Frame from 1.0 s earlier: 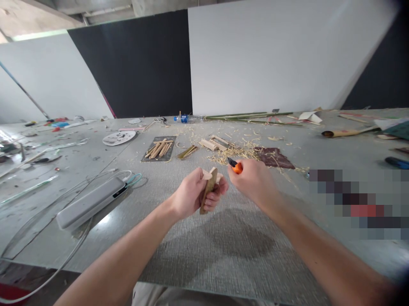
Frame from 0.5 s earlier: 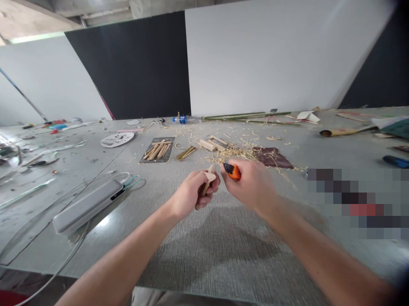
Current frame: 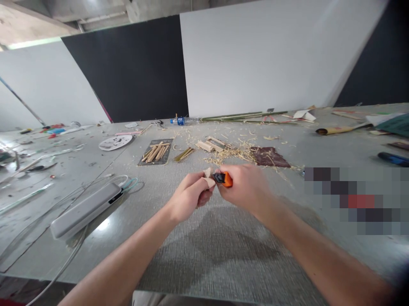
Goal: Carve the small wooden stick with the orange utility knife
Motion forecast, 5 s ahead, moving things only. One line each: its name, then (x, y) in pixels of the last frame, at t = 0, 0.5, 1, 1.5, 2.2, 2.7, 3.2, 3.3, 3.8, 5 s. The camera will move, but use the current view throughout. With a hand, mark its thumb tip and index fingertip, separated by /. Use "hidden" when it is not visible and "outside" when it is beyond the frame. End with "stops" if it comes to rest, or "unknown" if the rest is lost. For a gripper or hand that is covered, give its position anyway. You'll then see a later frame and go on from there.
left hand: (215, 183)/(209, 189) (227, 191)/(204, 193) (228, 183)/(204, 192) (227, 183)/(205, 193) (229, 181)/(206, 193) (226, 183)/(203, 192) (226, 182)/(205, 192) (226, 182)/(204, 192) (225, 179)/(204, 193) (227, 182)/(203, 192)

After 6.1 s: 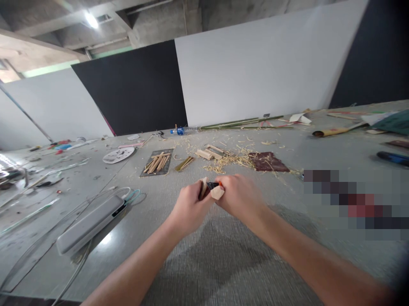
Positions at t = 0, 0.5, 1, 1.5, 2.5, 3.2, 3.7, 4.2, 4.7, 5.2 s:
small wooden stick: (203, 187) (203, 187) (203, 187) (209, 191) (210, 196) (201, 205) (202, 203) (206, 205) (205, 206) (204, 186)
orange utility knife: (220, 184) (220, 183) (220, 184) (223, 179) (230, 177) (232, 175) (231, 175) stops
left hand: (222, 190)/(201, 200) (222, 186)/(202, 199) (222, 191)/(201, 200) (224, 191)/(203, 203) (223, 206)/(214, 216) (206, 187)/(212, 208) (204, 187)/(210, 208) (209, 193)/(215, 203) (215, 193)/(216, 199) (219, 193)/(208, 197)
right hand: (218, 190)/(220, 196) (217, 188)/(220, 194) (217, 191)/(221, 197) (223, 184)/(225, 188) (225, 178)/(231, 186) (227, 176)/(234, 184) (227, 177)/(233, 185) (227, 177)/(233, 185) (226, 179)/(232, 186) (225, 180)/(232, 185)

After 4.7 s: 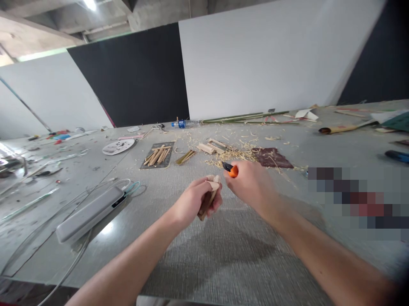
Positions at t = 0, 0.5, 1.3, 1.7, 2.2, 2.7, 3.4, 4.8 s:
small wooden stick: (208, 200) (206, 180) (207, 183) (209, 182) (219, 191) (209, 182) (205, 182) (203, 183)
orange utility knife: (234, 171) (233, 173) (226, 180) (226, 179) (235, 171) (228, 177) (229, 175) (223, 182)
left hand: (218, 187)/(219, 193) (222, 188)/(211, 191) (231, 190)/(206, 194) (230, 187)/(205, 196) (240, 192)/(216, 208) (230, 187)/(211, 196) (221, 193)/(206, 195) (227, 193)/(201, 194)
right hand: (229, 174)/(236, 180) (228, 175)/(235, 179) (220, 186)/(226, 190) (221, 184)/(227, 189) (232, 173)/(232, 177) (217, 182)/(229, 185) (222, 178)/(231, 183) (219, 189)/(223, 191)

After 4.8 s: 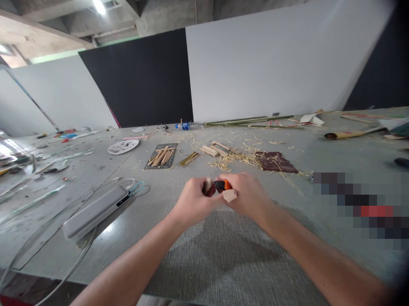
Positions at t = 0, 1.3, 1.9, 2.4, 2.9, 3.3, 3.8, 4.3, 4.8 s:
small wooden stick: (207, 185) (214, 192) (208, 181) (207, 176) (208, 176) (208, 176) (208, 179) stops
orange utility knife: (227, 185) (242, 170) (241, 170) (239, 169) (231, 168) (236, 164) (233, 179) (231, 180) (229, 180)
left hand: (231, 196)/(205, 196) (231, 200)/(213, 204) (213, 187)/(211, 182) (208, 180)/(208, 181) (213, 178)/(212, 185) (212, 178)/(212, 184) (215, 186)/(211, 188) (226, 189)/(210, 193) (220, 182)/(203, 191)
right hand: (222, 192)/(226, 194) (241, 173)/(241, 178) (238, 175)/(240, 173) (228, 162)/(233, 164) (221, 167)/(224, 171) (227, 170)/(234, 176) (226, 183)/(236, 186) (226, 186)/(234, 189) (227, 183)/(235, 190)

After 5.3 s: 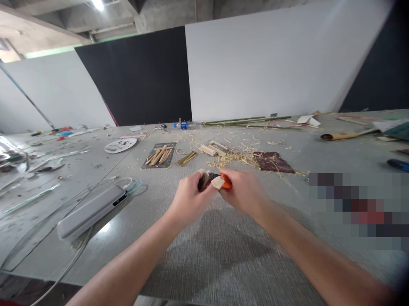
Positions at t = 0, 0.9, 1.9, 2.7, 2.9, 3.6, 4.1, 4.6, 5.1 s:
small wooden stick: (204, 180) (204, 182) (208, 185) (206, 182) (206, 184) (208, 188) (215, 191) (207, 187) (207, 187)
orange utility knife: (226, 181) (227, 183) (226, 181) (230, 177) (229, 182) (225, 186) (232, 174) (227, 184) (226, 185)
left hand: (221, 179)/(201, 191) (223, 186)/(201, 193) (231, 189)/(204, 196) (226, 187)/(206, 195) (231, 191)/(209, 197) (238, 201)/(203, 201) (237, 186)/(217, 208) (240, 195)/(203, 204) (237, 198)/(201, 200)
right hand: (221, 185)/(226, 186) (224, 189)/(228, 191) (222, 185)/(227, 191) (223, 179)/(232, 183) (220, 187)/(230, 189) (220, 192)/(225, 194) (228, 180)/(229, 183) (217, 183)/(226, 192) (221, 188)/(225, 193)

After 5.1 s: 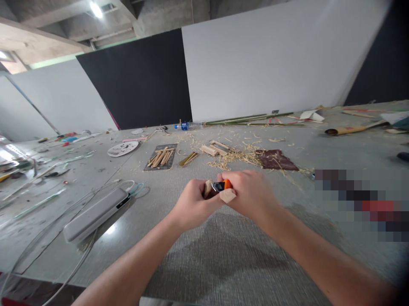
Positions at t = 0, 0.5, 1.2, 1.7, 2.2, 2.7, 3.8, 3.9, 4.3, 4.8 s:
orange utility knife: (227, 184) (227, 179) (229, 182) (228, 184) (228, 181) (233, 175) (229, 184) (229, 184) (227, 181) (233, 177)
left hand: (238, 197)/(202, 200) (235, 187)/(205, 202) (235, 195)/(205, 199) (234, 197)/(203, 200) (236, 192)/(206, 201) (232, 195)/(209, 204) (231, 196)/(206, 201) (231, 197)/(206, 201) (235, 190)/(205, 200) (233, 189)/(207, 202)
right hand: (222, 188)/(227, 192) (223, 182)/(225, 188) (217, 178)/(231, 190) (215, 178)/(231, 193) (221, 175)/(227, 191) (229, 179)/(236, 185) (221, 188)/(229, 192) (221, 188)/(228, 191) (222, 186)/(226, 191) (227, 181)/(235, 186)

